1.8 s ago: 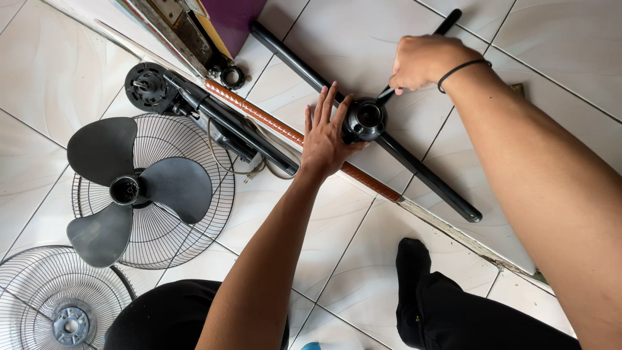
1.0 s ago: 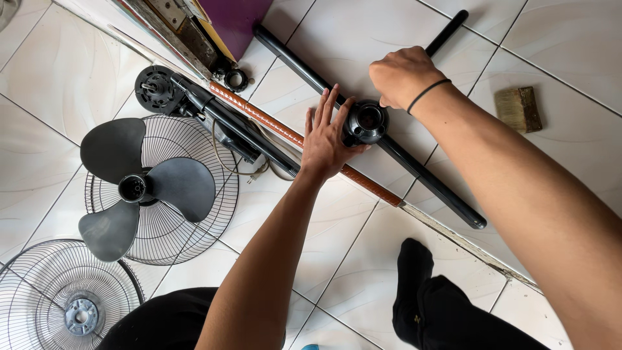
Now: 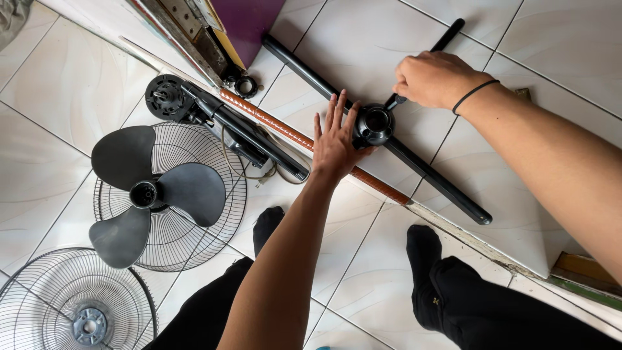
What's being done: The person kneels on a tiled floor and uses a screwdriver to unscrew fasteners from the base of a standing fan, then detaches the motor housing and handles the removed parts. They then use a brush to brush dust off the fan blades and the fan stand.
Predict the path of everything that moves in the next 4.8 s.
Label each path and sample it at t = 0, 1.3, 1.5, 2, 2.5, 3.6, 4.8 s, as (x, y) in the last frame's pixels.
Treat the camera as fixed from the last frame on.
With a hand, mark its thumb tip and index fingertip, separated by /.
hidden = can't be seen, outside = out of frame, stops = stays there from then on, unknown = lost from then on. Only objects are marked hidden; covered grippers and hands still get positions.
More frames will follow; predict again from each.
right hand: (396, 90)/(410, 92) (394, 82)/(417, 95) (393, 88)/(402, 90) (386, 90)/(411, 96) (397, 99)/(401, 103) (378, 100)/(384, 98) (374, 105)/(385, 106)

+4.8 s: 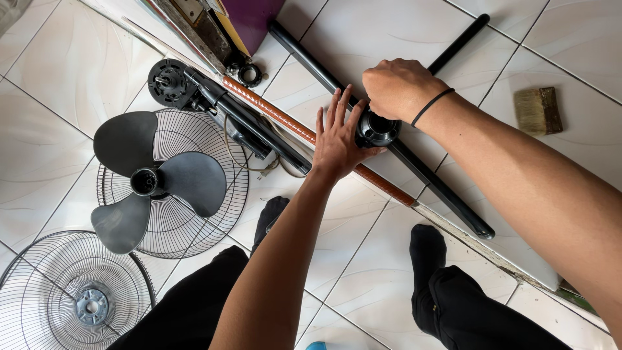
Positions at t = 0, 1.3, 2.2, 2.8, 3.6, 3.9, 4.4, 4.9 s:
right hand: (381, 99)/(392, 100) (381, 102)/(385, 99) (370, 91)/(382, 90) (368, 97)/(396, 98) (385, 123)/(394, 122) (389, 122)/(391, 121) (386, 135)/(389, 116) (391, 123)/(392, 123)

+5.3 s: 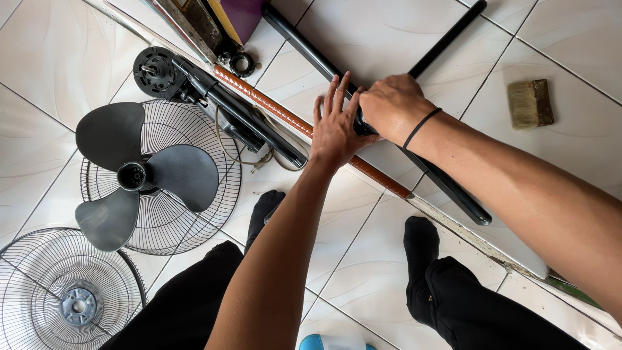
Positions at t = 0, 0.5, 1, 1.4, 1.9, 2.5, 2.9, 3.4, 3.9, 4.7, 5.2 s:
black-handled screwdriver: (369, 111) (369, 111) (372, 112) (374, 113) (372, 113) (368, 117) (368, 116) (398, 113) (392, 115) (396, 104) (393, 110)
right hand: (380, 118)/(389, 117) (368, 109)/(368, 96) (368, 100)/(403, 109) (372, 106)/(389, 105) (376, 114)/(390, 104) (377, 111)/(383, 106) (384, 120)/(390, 119) (412, 109)/(412, 111) (397, 112)/(413, 106) (392, 112)/(395, 93) (392, 94)/(416, 100)

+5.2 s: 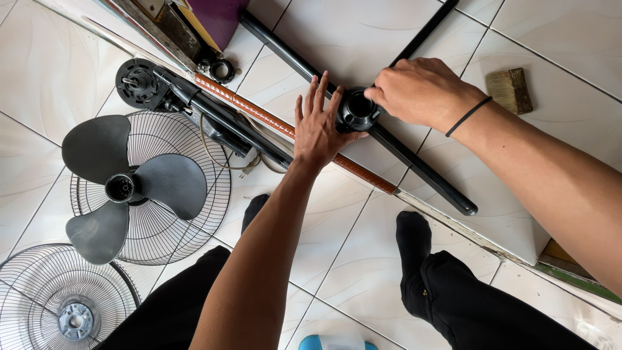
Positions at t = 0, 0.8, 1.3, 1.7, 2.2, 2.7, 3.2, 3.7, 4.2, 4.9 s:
black-handled screwdriver: (375, 109) (376, 102) (375, 109) (381, 106) (382, 112) (393, 107) (445, 122) (450, 140) (458, 143) (458, 143)
round black fan base hub: (358, 109) (358, 109) (358, 109) (358, 109) (358, 109) (358, 109) (367, 104) (309, 93) (265, 95) (253, 84)
black fan base bar: (376, 130) (376, 130) (376, 130) (376, 130) (376, 130) (376, 130) (376, 130) (376, 130) (376, 130) (324, 133)
left hand: (369, 144)/(343, 87) (369, 142)/(342, 89) (370, 143)/(342, 87) (369, 142)/(342, 86) (370, 142)/(342, 87) (367, 141)/(341, 86) (376, 138)/(348, 79) (328, 115)/(289, 73) (286, 114)/(244, 80) (312, 120)/(290, 97)
right hand: (372, 93)/(397, 98) (376, 105)/(382, 99) (375, 101)/(397, 99) (388, 105)/(395, 104) (394, 114)/(399, 113) (402, 113)/(404, 107) (437, 123)/(445, 119) (440, 137)/(447, 129) (413, 118)/(423, 115) (369, 138)/(388, 122)

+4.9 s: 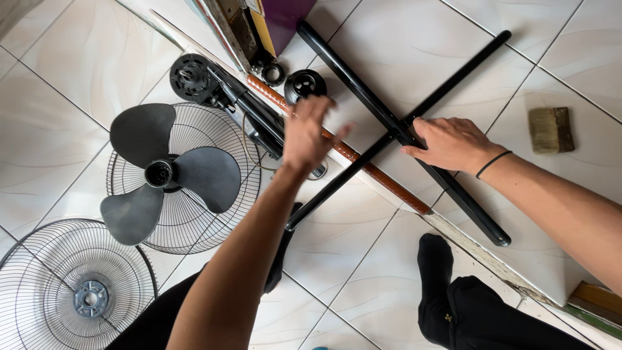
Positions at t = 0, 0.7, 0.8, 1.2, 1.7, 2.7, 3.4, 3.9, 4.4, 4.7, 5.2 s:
black fan base bar: (401, 132) (406, 122) (410, 111) (445, 39) outside outside outside (458, 7) (432, 21) outside outside
black fan base bar with notch: (400, 127) (398, 122) (396, 117) (386, 82) (381, 41) (395, 24) (398, 17) (400, 14) (384, 19) stops
left hand: (352, 126)/(335, 101) (372, 155)/(365, 142) (371, 153)/(363, 140) (360, 126)/(350, 118) (360, 88)/(350, 75) (360, 82)/(350, 65) (359, 81)/(346, 59) (357, 78)/(349, 56) (346, 65)/(324, 31) (332, 87)/(302, 38) (321, 115)/(293, 61)
right hand: (406, 150)/(426, 137) (404, 141)/(423, 136) (404, 136)/(423, 132) (404, 101)/(427, 108) (393, 71)/(403, 92) (396, 63)/(405, 83) (393, 63)/(404, 79) (397, 62)/(409, 76) (397, 64)/(409, 81) (364, 71)/(372, 51) (325, 110)/(312, 59)

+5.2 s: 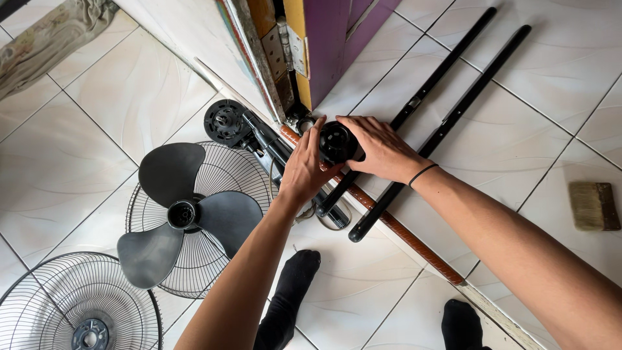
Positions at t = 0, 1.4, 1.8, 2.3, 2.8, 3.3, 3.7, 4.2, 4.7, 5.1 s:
round black fan base hub: (336, 143) (502, 108) (478, 91) (442, 83) (413, 90) (410, 90) (409, 91) (408, 84) (403, 85) (409, 88)
left hand: (343, 169)/(321, 116) (490, 96)/(476, 62) (426, 58)/(449, 45) (395, 70)/(423, 53) (383, 82)/(406, 62) (380, 88)/(410, 75) (378, 86)/(404, 79) (377, 81)/(399, 75) (373, 84)/(387, 73) (376, 83)/(398, 65)
right hand: (349, 166)/(341, 116) (525, 86)/(476, 86) (509, 72)/(479, 55) (428, 86)/(447, 45) (396, 108)/(424, 52) (385, 113)/(403, 56) (383, 112)/(404, 56) (382, 104)/(406, 71) (385, 112)/(424, 42) (398, 115)/(429, 50)

